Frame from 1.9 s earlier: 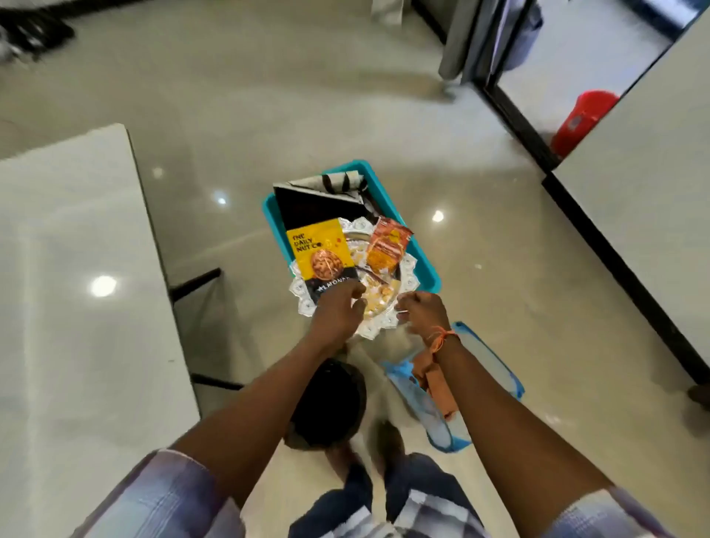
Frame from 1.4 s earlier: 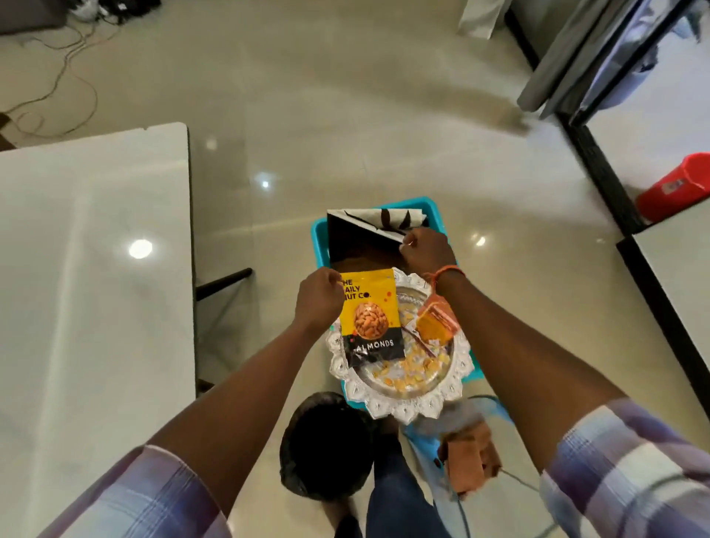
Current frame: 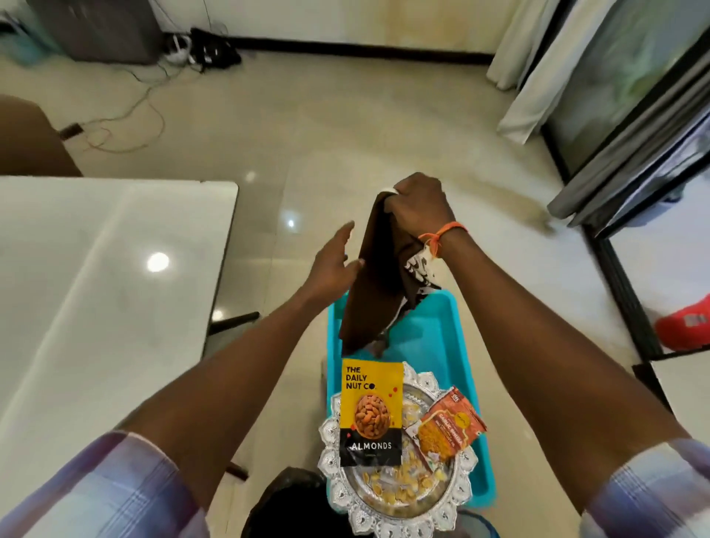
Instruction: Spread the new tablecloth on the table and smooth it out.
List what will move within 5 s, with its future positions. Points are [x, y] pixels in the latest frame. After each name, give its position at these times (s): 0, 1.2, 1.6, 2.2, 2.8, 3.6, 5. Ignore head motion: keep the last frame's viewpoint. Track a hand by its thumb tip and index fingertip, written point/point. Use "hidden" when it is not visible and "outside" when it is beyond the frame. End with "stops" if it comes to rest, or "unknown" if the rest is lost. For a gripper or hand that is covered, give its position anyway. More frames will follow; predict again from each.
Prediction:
brown and cream leaf-patterned tablecloth: [383, 272] outside outside outside [17, 402] outside outside
left hand: [361, 262]/[351, 223] outside outside outside outside outside outside
right hand: [390, 205]/[405, 214] outside outside outside [26, 388]/[64, 345] outside outside

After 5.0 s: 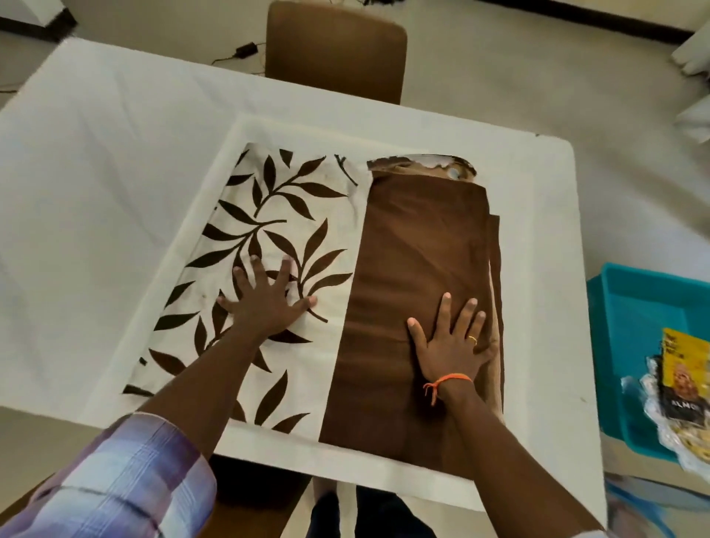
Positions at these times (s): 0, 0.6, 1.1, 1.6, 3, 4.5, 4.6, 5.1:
brown and cream leaf-patterned tablecloth: [338, 300] [343, 302] [342, 314] [328, 310] [290, 304] [291, 333] [285, 332] [216, 340]
left hand: [317, 297]/[286, 255] [404, 412]/[394, 383] [423, 395]/[420, 407] [321, 309]/[330, 314] [212, 342]/[175, 316] [186, 340]/[145, 319] [168, 347]/[139, 323] [75, 355]/[52, 298]
right hand: [415, 319]/[451, 297] [474, 373]/[500, 368] [522, 417]/[516, 417] [435, 395]/[447, 382] [410, 357]/[432, 326] [344, 351]/[358, 310] [344, 347]/[357, 308] [173, 396]/[204, 356]

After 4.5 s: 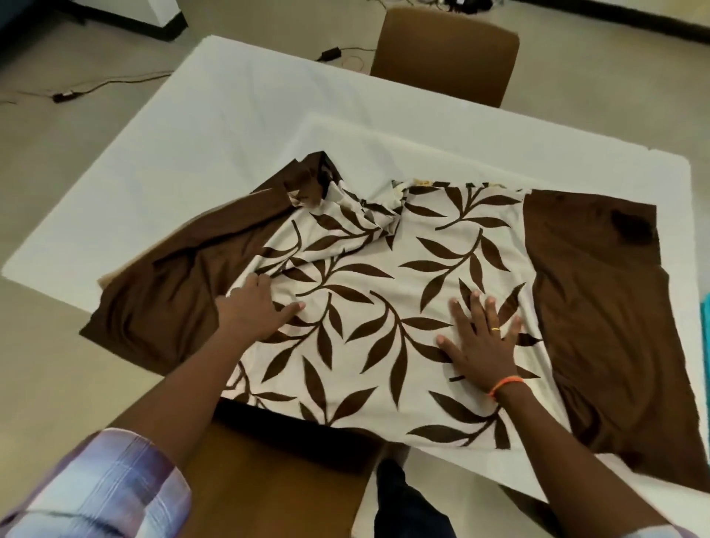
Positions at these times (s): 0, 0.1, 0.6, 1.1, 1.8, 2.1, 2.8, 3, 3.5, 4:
brown and cream leaf-patterned tablecloth: [394, 311] [388, 309] [335, 305] [332, 291] [260, 258] [257, 253] [269, 248] [259, 244] [267, 250] [270, 244]
left hand: [303, 303]/[265, 281] [286, 307]/[261, 284] [215, 301]/[197, 252] [181, 254]/[167, 245] [163, 234]/[167, 224] [165, 208]/[166, 205] [190, 206]/[192, 197] [193, 204]/[197, 204] [199, 161]/[198, 174] [189, 197]/[200, 168]
right hand: [442, 335]/[457, 298] [441, 332]/[455, 297] [287, 350]/[315, 320] [289, 334]/[322, 311] [162, 203]/[192, 225] [175, 208]/[193, 225] [223, 226]/[220, 231] [183, 193]/[201, 210] [229, 208]/[237, 222] [281, 296]/[323, 296]

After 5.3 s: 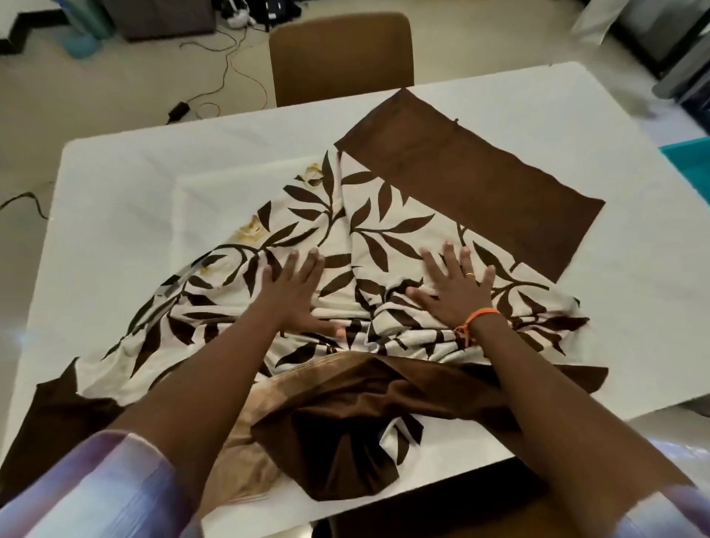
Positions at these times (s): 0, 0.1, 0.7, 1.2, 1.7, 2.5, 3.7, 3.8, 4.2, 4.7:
brown and cream leaf-patterned tablecloth: [355, 300] [359, 296] [353, 310] [349, 302] [340, 303] [366, 328] [193, 424] [191, 425] [255, 362] [259, 328]
left hand: [346, 329]/[325, 255] [341, 317]/[310, 256] [272, 286]/[249, 269] [286, 285]/[204, 281] [282, 355]/[258, 305] [290, 514]/[261, 476] outside/[164, 426] outside/[190, 421] [190, 378]/[208, 386] [224, 323]/[238, 311]
right hand: [411, 288]/[426, 250] [441, 278]/[463, 247] [488, 264]/[499, 254] [434, 244]/[482, 218] [360, 364]/[376, 304] [378, 479]/[363, 409] [247, 445]/[259, 515] [244, 447]/[271, 475] [277, 422]/[361, 335] [387, 259]/[421, 226]

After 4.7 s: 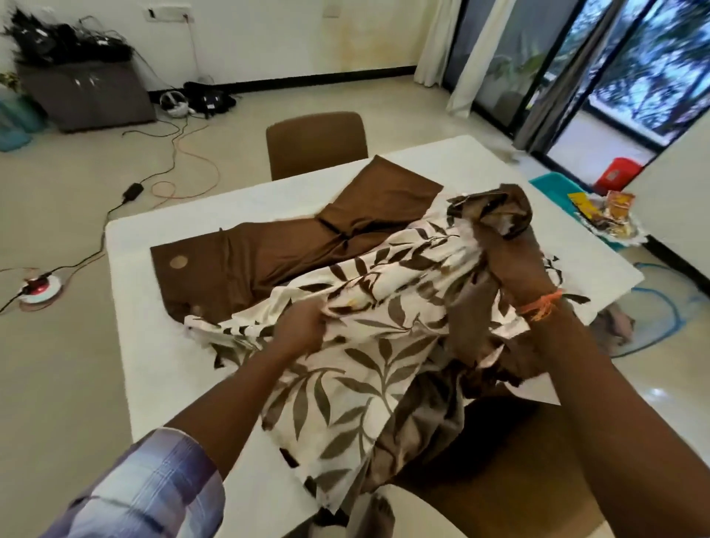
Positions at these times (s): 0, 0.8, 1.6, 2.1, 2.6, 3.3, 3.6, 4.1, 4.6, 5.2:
brown and cream leaf-patterned tablecloth: [372, 300] [370, 293] [363, 294] [329, 306] [369, 314] [459, 265] [553, 169] [422, 279] [320, 324] [254, 331]
left hand: [321, 319]/[325, 311] [337, 287]/[339, 278] [250, 245]/[258, 237] [258, 345]/[266, 311] [317, 321]/[342, 272] [447, 221]/[446, 216] [490, 132]/[502, 115] [265, 265]/[274, 259] [165, 313]/[184, 287] [93, 314]/[148, 272]
right hand: [462, 230]/[472, 216] [445, 246]/[439, 231] [344, 326]/[349, 313] [298, 389]/[306, 367] [408, 385]/[437, 343] [525, 265]/[529, 261] [636, 181]/[666, 169] [375, 382]/[406, 351] [270, 464]/[302, 447] outside

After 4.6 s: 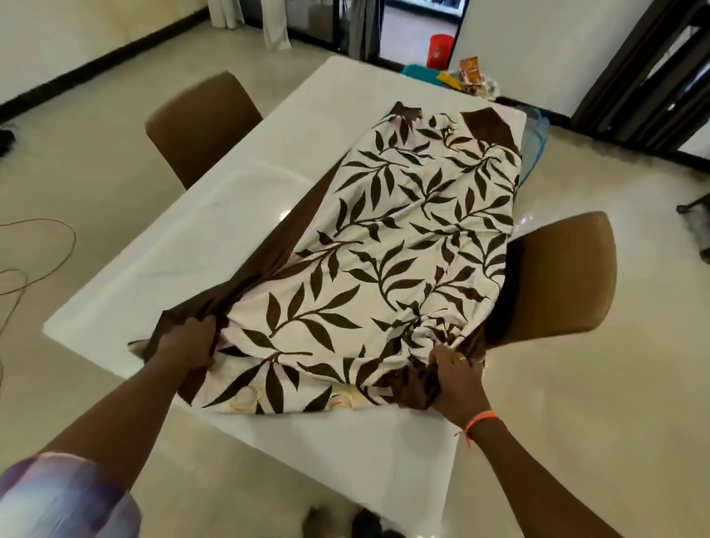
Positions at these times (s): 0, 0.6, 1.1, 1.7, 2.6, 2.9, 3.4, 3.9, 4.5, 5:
brown and cream leaf-patterned tablecloth: [372, 272] [331, 309] [311, 316] [293, 308] [251, 262] [218, 252] [285, 286] [308, 294] [383, 266] [438, 244]
left hand: [212, 364]/[206, 330] [134, 418]/[152, 342] [104, 420]/[141, 339] [120, 329]/[109, 336] [32, 286]/[29, 287] [51, 279]/[60, 262] [137, 316]/[139, 287] [362, 426]/[354, 404] [450, 331]/[417, 317] [516, 278]/[484, 275]
right hand: [418, 396]/[430, 366] outside/[423, 516] outside/[371, 495] [189, 374]/[202, 374] [93, 310]/[147, 280] [96, 315]/[131, 284] [261, 405]/[306, 394] [350, 468]/[366, 444] [557, 365]/[555, 351] [630, 246]/[626, 244]

